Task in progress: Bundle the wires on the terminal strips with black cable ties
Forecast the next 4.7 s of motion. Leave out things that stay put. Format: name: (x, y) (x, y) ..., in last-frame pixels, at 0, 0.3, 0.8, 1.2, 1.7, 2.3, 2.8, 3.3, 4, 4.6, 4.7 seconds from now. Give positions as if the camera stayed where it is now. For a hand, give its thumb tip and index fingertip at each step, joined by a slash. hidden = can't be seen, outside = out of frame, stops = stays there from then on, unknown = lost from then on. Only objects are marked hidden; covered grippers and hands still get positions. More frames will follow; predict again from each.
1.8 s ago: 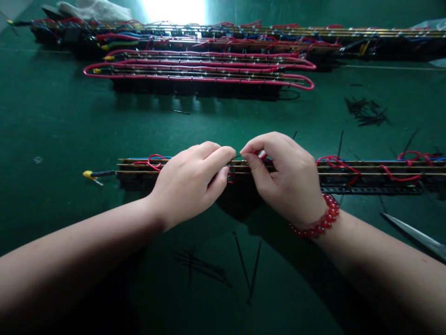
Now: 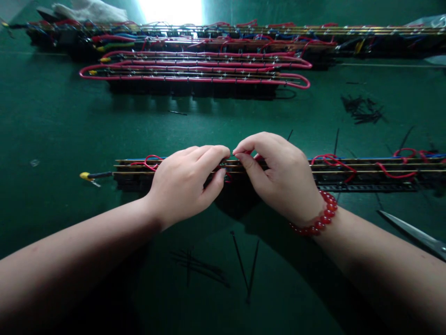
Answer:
black cable tie: (232, 154) (233, 155) (233, 156) (231, 155) (233, 153) (231, 150) (229, 141) stops
left hand: (221, 168)/(226, 158) (222, 168)/(224, 162) (222, 166)/(224, 163) (220, 167)/(223, 161) (220, 168)/(226, 160) (214, 170)/(226, 153) (213, 171)/(223, 154) (211, 171)/(216, 152) (211, 169)/(213, 157) (215, 171)/(220, 156) (214, 169)/(223, 151)
right hand: (240, 152)/(234, 156) (241, 154)/(235, 158) (241, 153)/(236, 159) (236, 158)/(231, 158) (235, 160)/(239, 170) (230, 169)/(228, 162) (228, 168)/(225, 161) (232, 165)/(227, 148) (237, 163)/(221, 153) (226, 175)/(222, 160) (227, 173)/(223, 162)

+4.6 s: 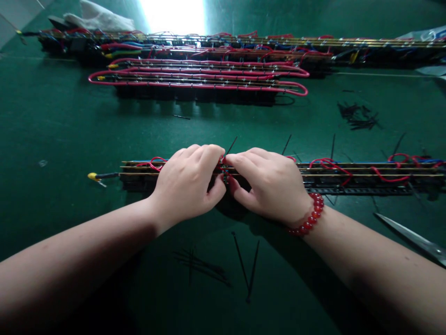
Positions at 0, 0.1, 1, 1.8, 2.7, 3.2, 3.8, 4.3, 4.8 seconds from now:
black cable tie: (241, 261) (241, 261) (242, 258) (218, 240) (230, 174) (233, 170) (240, 154) (238, 158) (238, 158)
black cable tie: (254, 270) (254, 270) (254, 270) (252, 244) hidden hidden hidden hidden hidden
left hand: (217, 173)/(222, 159) (216, 172)/(225, 154) (234, 229)/(232, 240) (239, 213)/(236, 216) (224, 169)/(229, 171) (223, 171)/(232, 169) (220, 169)/(229, 159) (219, 168)/(227, 165) (222, 169)/(225, 168)
right hand: (228, 177)/(223, 163) (228, 176)/(225, 164) (232, 168)/(227, 160) (247, 169)/(237, 174) (233, 177)/(233, 180) (235, 175)/(231, 176) (252, 152)/(249, 157) (250, 156)/(246, 159) (250, 157)/(245, 158)

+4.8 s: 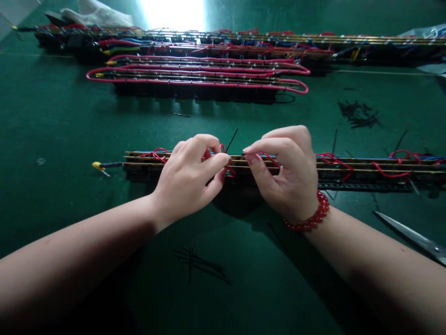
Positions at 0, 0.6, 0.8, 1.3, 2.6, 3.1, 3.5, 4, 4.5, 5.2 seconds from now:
black cable tie: (238, 155) (241, 156) (240, 156) (237, 158) (234, 163) stops
right hand: (250, 155)/(245, 156) (255, 153)/(249, 155) (253, 154)/(248, 157) (247, 159)/(244, 161) (239, 166)/(236, 167) (237, 168)/(232, 169) stops

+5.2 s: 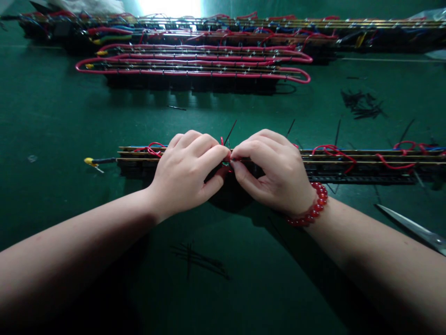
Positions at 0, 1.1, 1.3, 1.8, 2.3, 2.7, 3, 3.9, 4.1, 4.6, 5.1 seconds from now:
black cable tie: (231, 158) (232, 156) (232, 157) (232, 157) (232, 157) (231, 158) (231, 158) (231, 158) (233, 156) (239, 154) (246, 148)
right hand: (235, 162)/(230, 163) (239, 160)/(231, 161) (237, 161)/(231, 161) (238, 160)/(231, 161) (238, 162)/(230, 161) (236, 162)/(229, 162) (236, 162)/(229, 162) (236, 162)/(230, 162) (237, 158)/(232, 161) (246, 152)/(240, 157) (254, 145)/(249, 145)

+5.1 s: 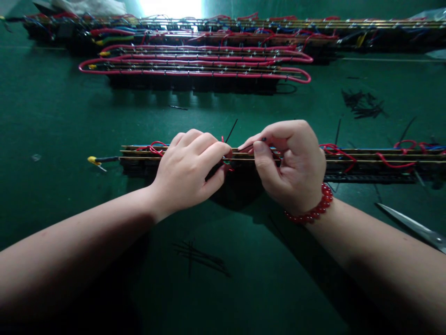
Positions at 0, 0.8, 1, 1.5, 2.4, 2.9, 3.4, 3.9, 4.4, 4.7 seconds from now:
black cable tie: (247, 147) (250, 143) (248, 143) (247, 141) (238, 149) (235, 151) (234, 153) (234, 157) (230, 160) (231, 161)
left hand: (223, 163)/(226, 155) (224, 162)/(223, 158) (224, 161)/(224, 157) (225, 163)/(223, 159) (223, 160)/(224, 158) (228, 176)/(232, 181) (229, 173)/(233, 176) (226, 164)/(230, 162) (223, 163)/(222, 162) (222, 162)/(222, 163)
right hand: (255, 143)/(250, 144) (266, 133)/(262, 130) (266, 131)/(260, 131) (263, 128)/(258, 126) (245, 140)/(239, 143) (240, 144)/(235, 150) (237, 149)/(233, 154) (239, 158)/(232, 161) (237, 159)/(234, 167) (236, 160)/(233, 170)

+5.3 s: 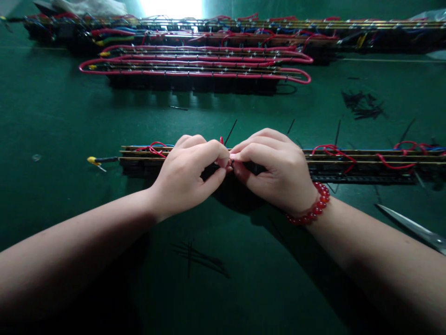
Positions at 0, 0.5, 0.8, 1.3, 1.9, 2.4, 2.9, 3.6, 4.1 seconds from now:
left hand: (221, 165)/(222, 168) (221, 164)/(224, 165) (221, 166)/(228, 163) (222, 167)/(228, 164) (223, 166)/(229, 163) (223, 167)/(230, 165) stops

